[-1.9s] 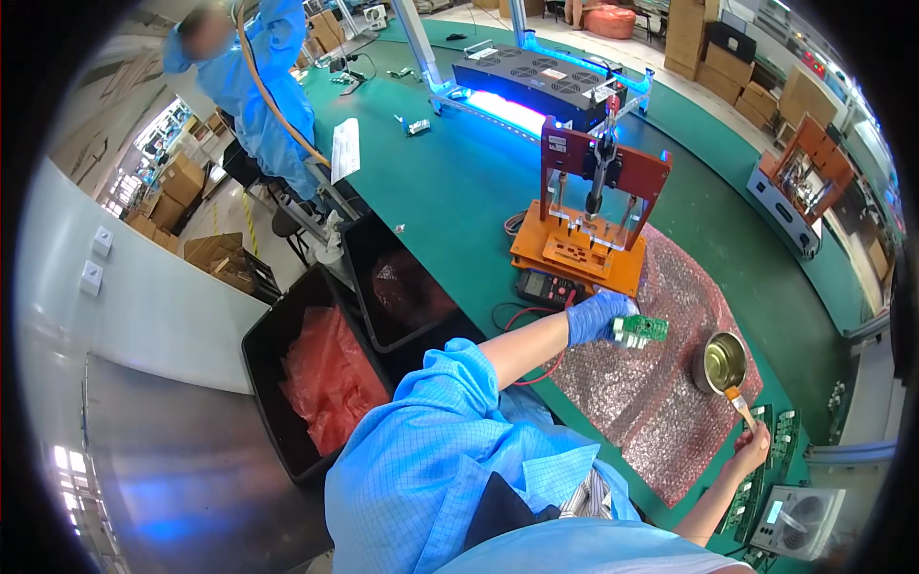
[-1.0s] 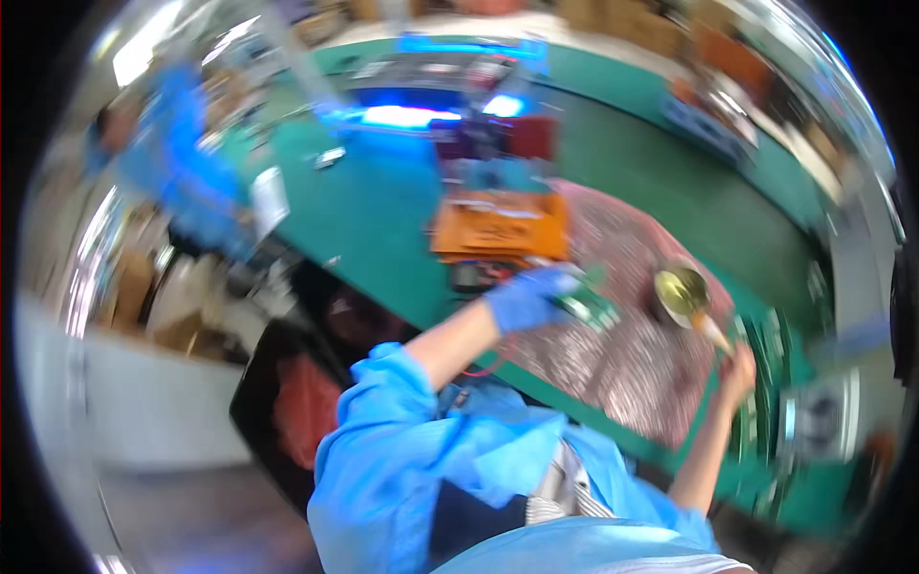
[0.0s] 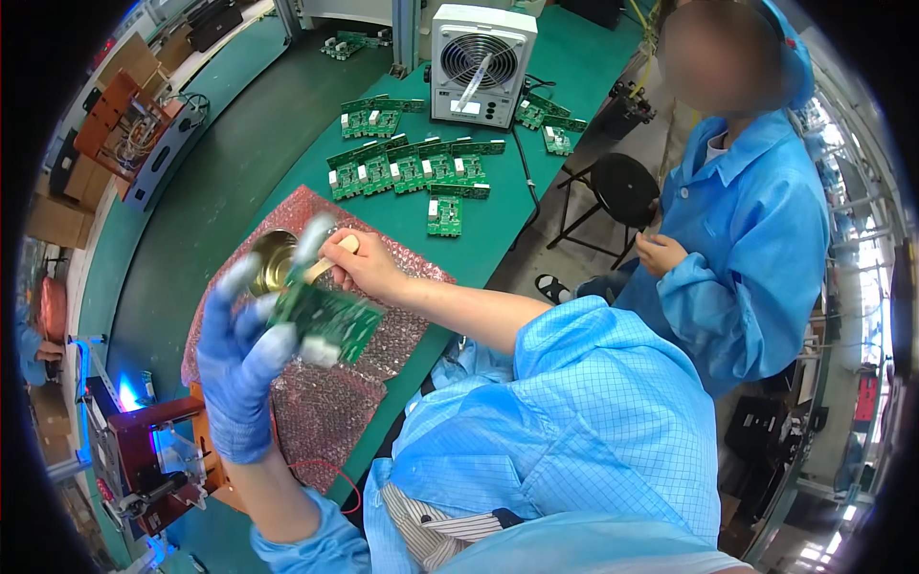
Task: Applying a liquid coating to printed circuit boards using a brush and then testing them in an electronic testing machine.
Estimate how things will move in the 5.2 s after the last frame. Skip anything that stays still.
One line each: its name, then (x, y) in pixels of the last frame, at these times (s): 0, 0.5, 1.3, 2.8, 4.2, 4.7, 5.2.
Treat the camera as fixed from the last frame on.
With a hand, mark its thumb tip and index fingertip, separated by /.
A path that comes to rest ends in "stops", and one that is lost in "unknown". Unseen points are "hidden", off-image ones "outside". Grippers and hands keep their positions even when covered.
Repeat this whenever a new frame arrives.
wooden-handled brush: (330, 257) (302, 266) (294, 357) (293, 365) (463, 178) (426, 191) (251, 389)
green circuit board: (324, 313) (261, 364) (281, 386) (244, 375) (177, 349) stops
green circuit board: (447, 212) (447, 212) (447, 212) (447, 212) (447, 212) (447, 212) (237, 484)
left hand: (280, 338)/(247, 269) (223, 373)/(231, 356) (248, 387)/(257, 376) (228, 389)/(226, 385) (259, 320)/(252, 312) (341, 337)/(330, 321) (251, 491)/(246, 486)
right hand: (325, 249)/(323, 257) (331, 244)/(326, 245) (302, 343)/(299, 342) (294, 345)/(300, 347) (474, 204)/(472, 198) (432, 228)/(433, 218) (278, 410)/(270, 399)

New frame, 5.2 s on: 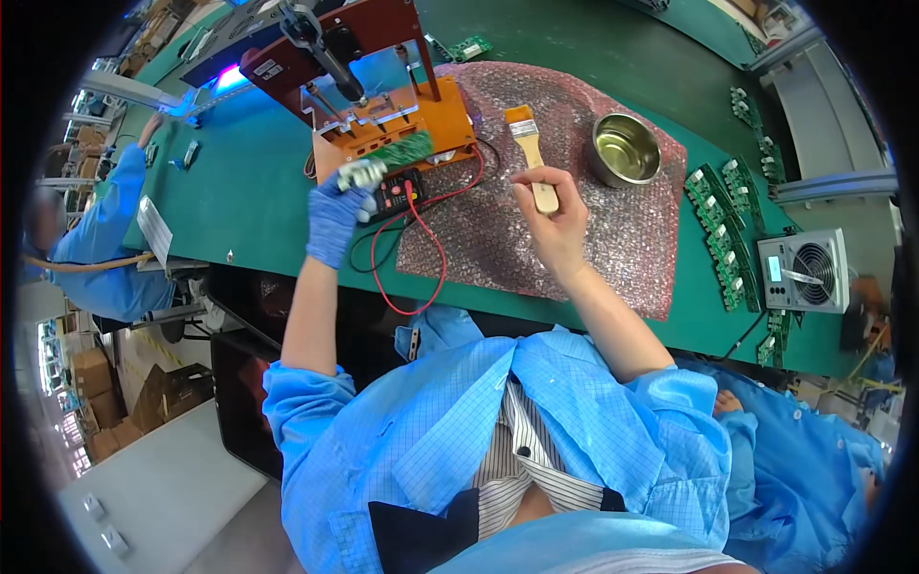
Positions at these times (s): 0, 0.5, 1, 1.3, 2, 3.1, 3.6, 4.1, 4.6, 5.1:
wooden-handled brush: (531, 155) (520, 136) (509, 116) (500, 102) (476, 66) (348, 56) (436, 81) (518, 117) (581, 155) (682, 175)
green circuit board: (385, 161) (382, 140) (382, 143) (382, 143) (382, 143) (382, 143) (382, 143) (405, 119) (478, 249) (480, 255)
left hand: (372, 180)/(375, 170) (375, 157)/(370, 158) (336, 179)/(326, 165) (354, 205)/(339, 175) (313, 238)/(305, 221) (347, 174)/(347, 160) (347, 186)/(346, 173) (389, 133)/(371, 123) (459, 254)/(464, 238) (404, 226)/(407, 204)
right hand: (519, 192)/(528, 180) (515, 170)/(523, 163) outside outside (493, 102)/(491, 106) (336, 85)/(328, 66) unknown

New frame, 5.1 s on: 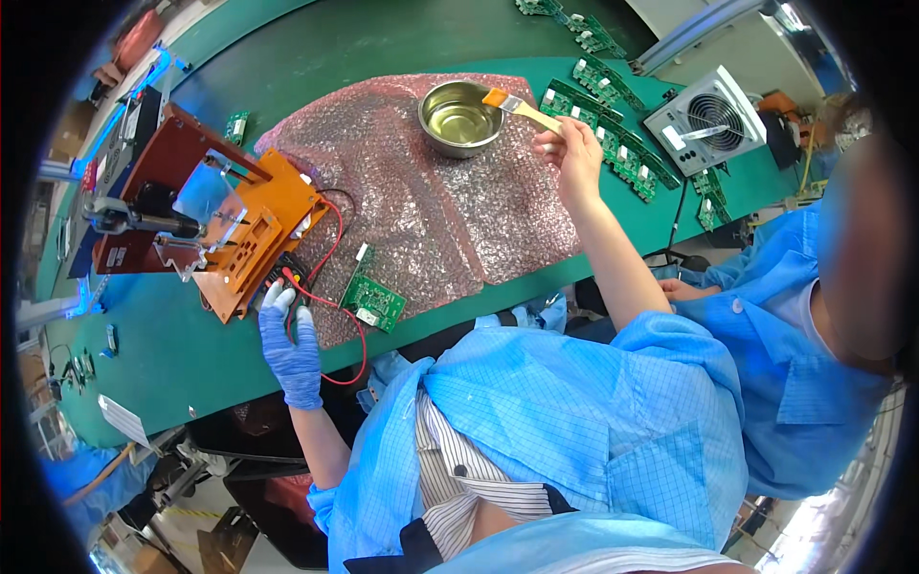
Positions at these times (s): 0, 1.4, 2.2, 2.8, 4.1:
wooden-handled brush: (526, 110) (496, 95) stops
green circuit board: (705, 182) (705, 182) (738, 180) (419, 249) (248, 252)
left hand: (302, 313)/(292, 293) (340, 293)/(337, 271) (378, 297)/(383, 280) (398, 265)/(392, 231) (250, 281)/(238, 277)
right hand: (569, 122)/(558, 119) (693, 203)/(713, 220) (748, 187)/(750, 185) (449, 221)/(444, 216) (259, 164)/(261, 154)

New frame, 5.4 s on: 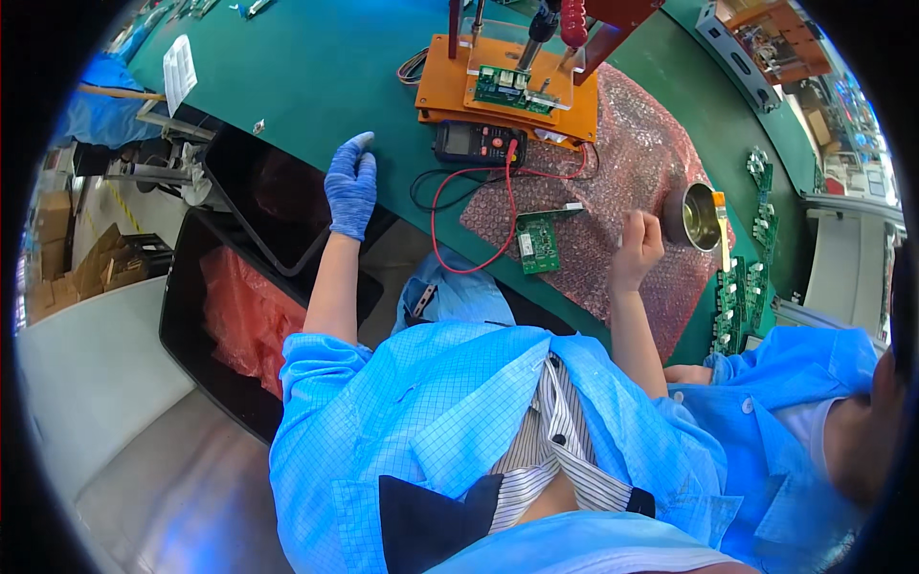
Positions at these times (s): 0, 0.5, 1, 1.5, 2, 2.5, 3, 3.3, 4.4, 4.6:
left hand: (368, 154)/(369, 137) (409, 166)/(404, 148) (458, 189)/(424, 142) (460, 193)/(425, 148) (459, 193)/(429, 151) (454, 181)/(426, 144) (452, 175)/(426, 141) (453, 180)/(428, 143) (481, 162)/(472, 111) (459, 115)/(451, 67)
right hand: (634, 212)/(627, 215) (625, 222)/(619, 227) (511, 289)/(500, 283) (497, 316)/(496, 302) (500, 308)/(500, 296) (500, 304)/(502, 294) (494, 306)/(497, 297) (497, 303)/(497, 293) (588, 15)/outside outside

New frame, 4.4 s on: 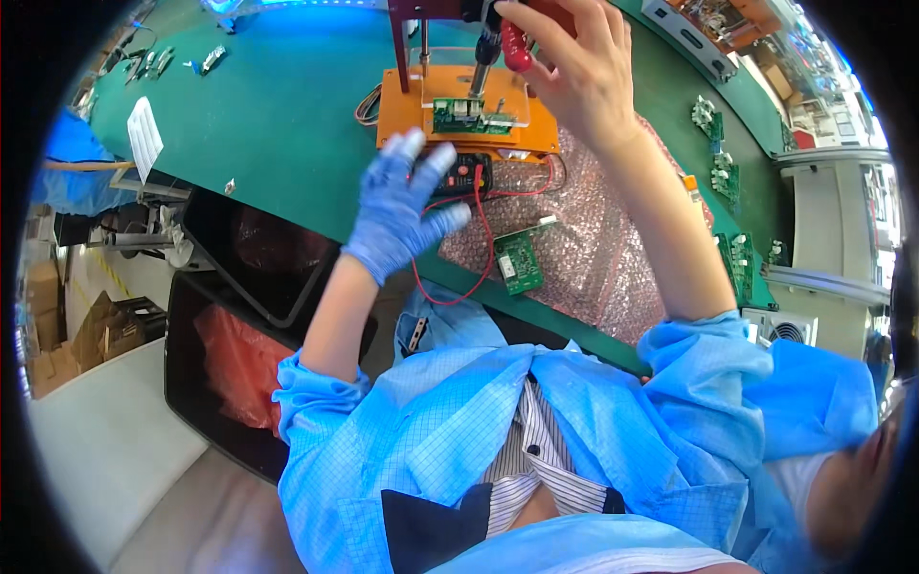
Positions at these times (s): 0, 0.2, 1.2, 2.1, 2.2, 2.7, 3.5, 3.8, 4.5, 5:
green circuit board: (472, 118) (472, 118) (472, 118) (554, 233) (621, 231) (753, 412) (743, 389) hidden hidden hidden
orange test fixture with lever: (471, 80) (471, 80) (471, 80) (471, 80) (471, 80) (471, 80) (471, 80) (471, 80) (442, 72) (441, 64)
black and red multimeter with leads: (464, 175) (464, 175) (464, 175) (464, 175) (464, 175) (464, 175) (464, 175) (464, 175) (464, 175) (436, 171)
left hand: (446, 193)/(429, 144) (419, 147)/(403, 100) (414, 150)/(418, 108) (532, 245)/(543, 194) (536, 242)/(547, 176) (469, 194)/(469, 153) (261, 195)/(244, 175) (359, 153)/(336, 122) (373, 132)/(355, 102) (382, 53)/(376, 40)
right hand: (523, 30)/outside (492, 20)/outside outside (575, 264)/(580, 238) (628, 266)/(642, 245) (746, 407)/(745, 412) (737, 384)/(737, 382) (755, 403)/(759, 403) (529, 221)/(528, 211) (473, 193)/(478, 188)

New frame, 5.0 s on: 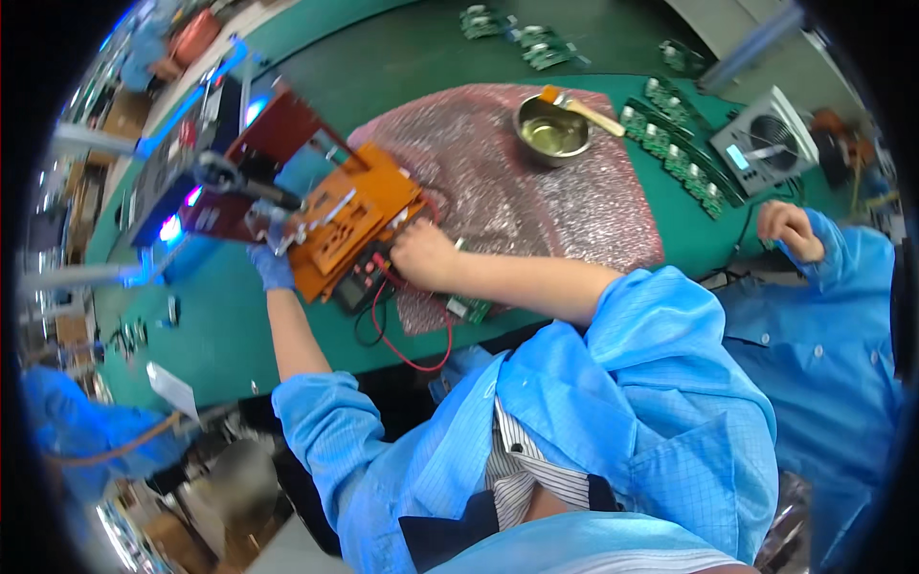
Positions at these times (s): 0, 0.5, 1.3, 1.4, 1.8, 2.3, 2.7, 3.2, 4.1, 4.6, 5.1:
green circuit board: (468, 304) (468, 304) (468, 304) (468, 304) (468, 304) (468, 304) hidden hidden (431, 296) (407, 305) (390, 338)
orange test fixture with lever: (304, 201) (258, 207) (222, 230) (220, 233) (229, 210) (640, 141) (741, 200) (821, 247) hidden hidden hidden
black and red multimeter with leads: (365, 280) (364, 284) (355, 295) (344, 305) (580, 69) (875, 309) (869, 288) hidden hidden hidden hidden
left hand: (267, 225)/(257, 218) (193, 241)/(199, 225) (165, 283)/(167, 262) (163, 283)/(168, 264) (161, 242)/(165, 218) (529, 77)/(531, 77) (712, 122)/(698, 109) unknown
right hand: (406, 267)/(407, 260) (351, 233)/(354, 221) (378, 291)/(351, 280) (371, 295)/(335, 284) (536, 147)/(576, 16) (829, 336)/(842, 311) (868, 301)/(865, 268) unknown

